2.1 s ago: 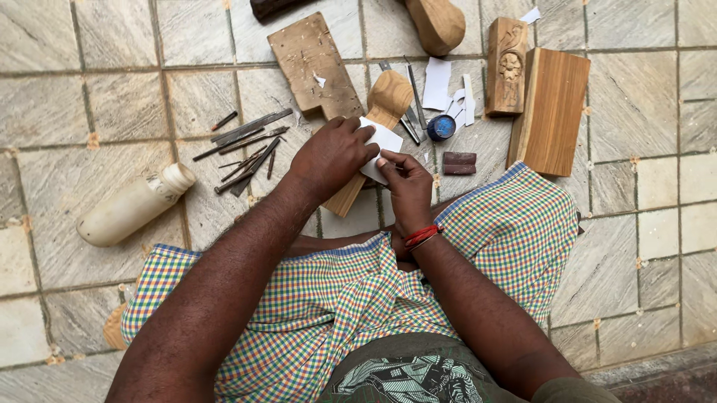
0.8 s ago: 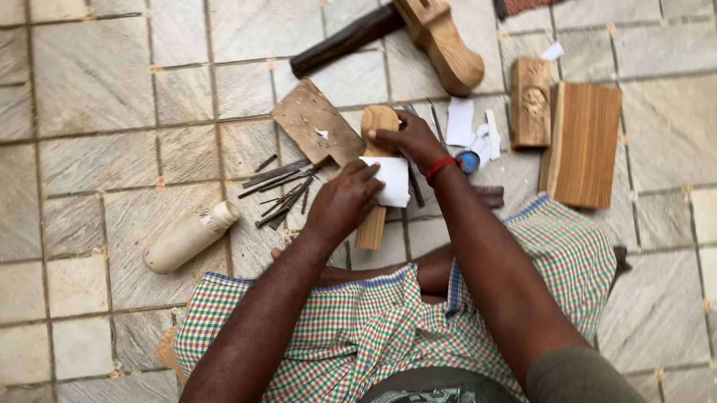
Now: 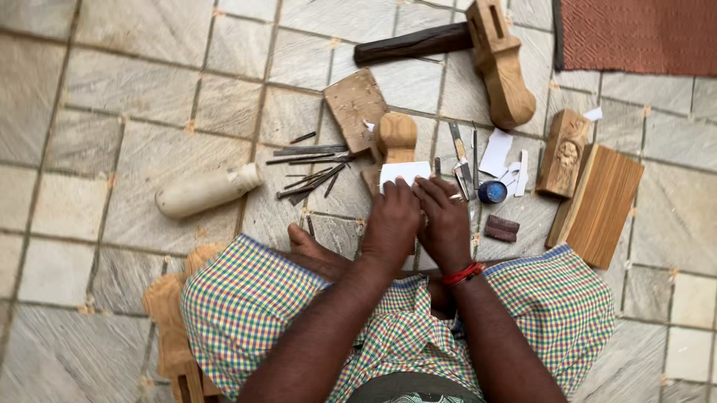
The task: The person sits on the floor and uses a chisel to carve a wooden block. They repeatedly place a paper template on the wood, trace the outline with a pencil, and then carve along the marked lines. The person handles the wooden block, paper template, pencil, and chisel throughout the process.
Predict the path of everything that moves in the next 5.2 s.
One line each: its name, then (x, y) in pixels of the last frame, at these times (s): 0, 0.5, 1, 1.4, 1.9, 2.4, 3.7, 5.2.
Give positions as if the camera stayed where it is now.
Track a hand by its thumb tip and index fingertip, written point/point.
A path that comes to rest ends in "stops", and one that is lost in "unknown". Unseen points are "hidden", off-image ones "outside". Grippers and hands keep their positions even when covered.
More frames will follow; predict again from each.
white paper template: (404, 178) (405, 167) (408, 154) (403, 157) stops
left hand: (400, 212)/(400, 193) (397, 174)/(395, 169) (391, 171)/(388, 141) (383, 174)/(382, 142) (377, 173)/(387, 141) (387, 179)/(378, 138) (390, 176)/(377, 140) (387, 188)/(392, 151)
right hand: (420, 208)/(415, 186) (407, 197)/(409, 177) (402, 179)/(416, 162) stops

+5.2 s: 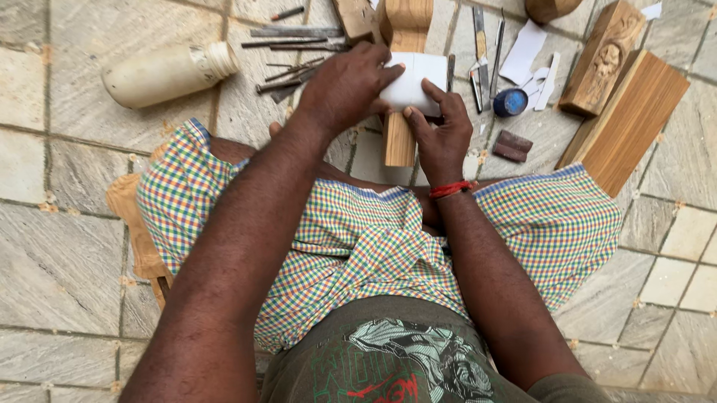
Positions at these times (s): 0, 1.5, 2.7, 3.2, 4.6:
white paper template: (413, 82) (416, 80) (413, 80) (423, 98) (428, 93)
folded dark maroon sandpaper: (512, 146) (512, 146) (512, 146) (512, 146) (440, 76)
left hand: (389, 115)/(400, 69) (387, 112)/(385, 64) (394, 104)/(398, 94) (392, 110)/(397, 88) (397, 111)/(413, 87)
right hand: (407, 113)/(424, 84) (402, 112)/(425, 77) (407, 112)/(417, 79) (528, 148)/(539, 129) (444, 57)/(439, 69)

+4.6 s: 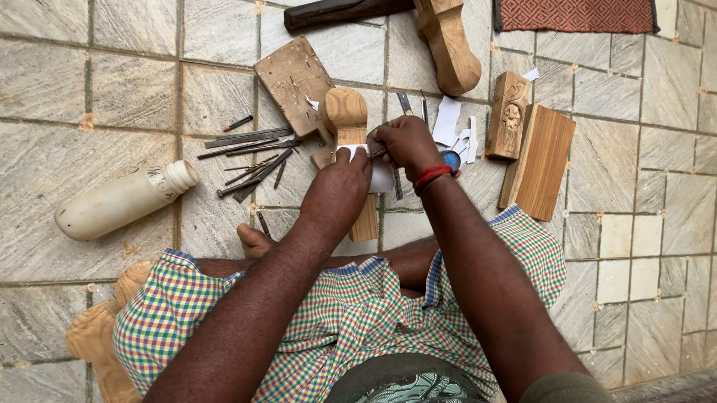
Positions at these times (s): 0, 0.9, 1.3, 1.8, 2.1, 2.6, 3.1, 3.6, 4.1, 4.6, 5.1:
folded dark maroon sandpaper: (378, 149) (377, 148) (382, 135) (379, 137) (375, 142) (376, 147) (376, 152) (377, 158) (375, 155) (381, 161) (377, 171)
right hand: (377, 131)/(375, 141) (385, 145)/(381, 147) (387, 125)/(379, 136) (376, 131)/(372, 141) (378, 137)/(381, 138) (381, 141)/(389, 135) (380, 149)/(387, 143) (376, 155)/(388, 153) (372, 158)/(386, 163) (382, 156)/(388, 158) (380, 162)/(385, 166)

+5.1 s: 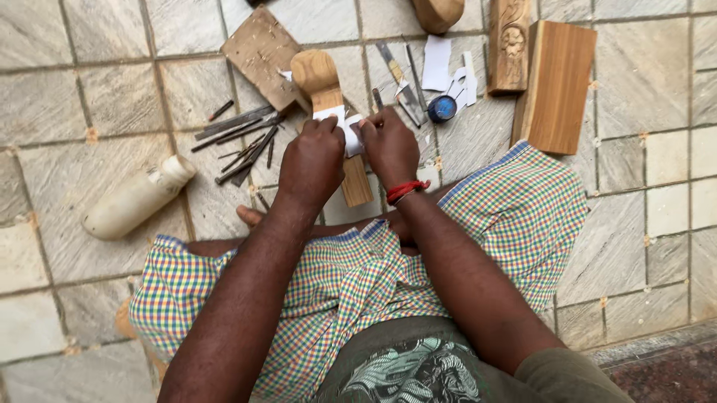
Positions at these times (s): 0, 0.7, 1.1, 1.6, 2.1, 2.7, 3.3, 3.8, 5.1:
folded dark maroon sandpaper: (360, 131) (378, 136) (369, 138) (376, 135) (369, 113) (348, 110) (347, 102) (344, 107) (352, 130)
left hand: (330, 155)/(334, 138) (346, 154)/(330, 135) (347, 151)/(331, 132) (345, 152)/(329, 135) (347, 155)/(332, 133) (341, 155)/(331, 130) (344, 156)/(332, 126) (340, 154)/(328, 119) (341, 153)/(332, 108)
right hand: (364, 121)/(372, 124) (378, 139)/(392, 118) (368, 137)/(380, 119) (371, 133)/(378, 121) (371, 109)/(377, 91) (356, 115)/(347, 100) (354, 107)/(344, 96) (354, 115)/(345, 101) (360, 124)/(348, 115)

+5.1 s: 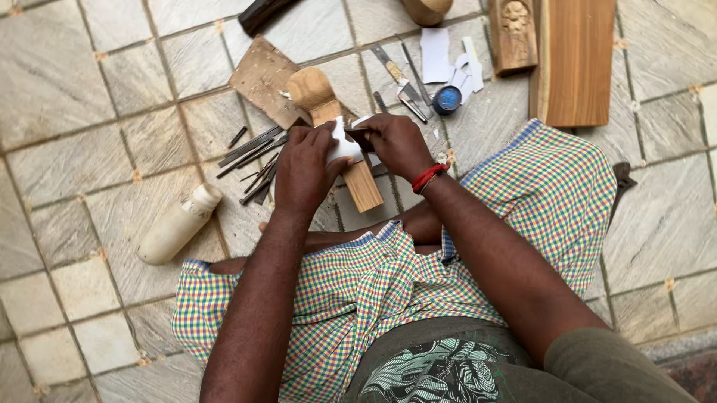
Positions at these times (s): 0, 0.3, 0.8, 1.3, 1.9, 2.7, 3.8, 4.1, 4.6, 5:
folded dark maroon sandpaper: (358, 137) (349, 130) (344, 123) (356, 125) (339, 116) (350, 130) (356, 137) (375, 126) (367, 146) (372, 151)
left hand: (348, 161)/(332, 119) (346, 163)/(331, 124) (347, 164)/(330, 139) (346, 164)/(331, 129) (347, 164)/(332, 128) (345, 162)/(329, 125) (348, 158)/(330, 150) (344, 163)/(326, 155) (340, 157)/(329, 147) (335, 153)/(332, 145)
right hand: (365, 130)/(353, 123) (352, 130)/(344, 121) (345, 136)/(341, 124) (360, 129)/(351, 121) (348, 120)/(341, 109) (353, 128)/(345, 122) (364, 136)/(355, 131) (374, 127)/(368, 125) (366, 139)/(367, 128) (367, 162)/(368, 150)

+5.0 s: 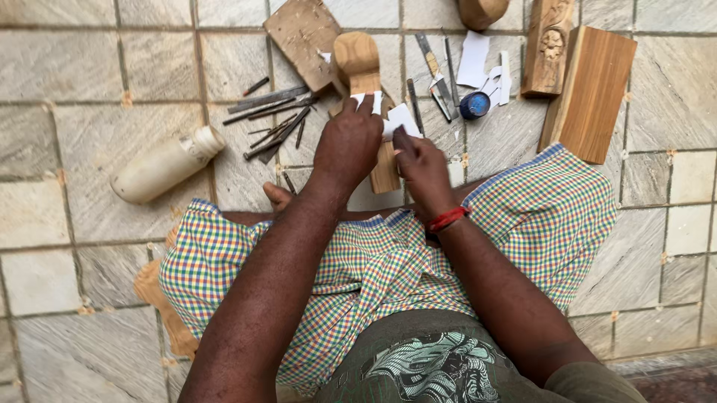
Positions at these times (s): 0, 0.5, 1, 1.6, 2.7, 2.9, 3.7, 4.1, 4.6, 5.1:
folded dark maroon sandpaper: (403, 142) (405, 125) (405, 124) (399, 114) (382, 100) (394, 115) (396, 115) (402, 108) (394, 118) (396, 98)
left hand: (368, 136)/(368, 128) (371, 136)/(371, 128) (376, 142)/(369, 128) (378, 140)/(373, 128) (384, 138)/(371, 127) (384, 140)/(366, 135) (385, 141)/(373, 116) (386, 141)/(364, 140) (385, 144)/(367, 136) (383, 147)/(359, 145)
right hand: (398, 152)/(397, 141) (410, 139)/(399, 139) (407, 139)/(399, 126) (399, 120)/(396, 131) (399, 108)/(391, 99) (402, 121)/(398, 116) (407, 121)/(403, 117) (401, 116)/(393, 110) (407, 119)/(396, 111) (408, 109)/(401, 99)

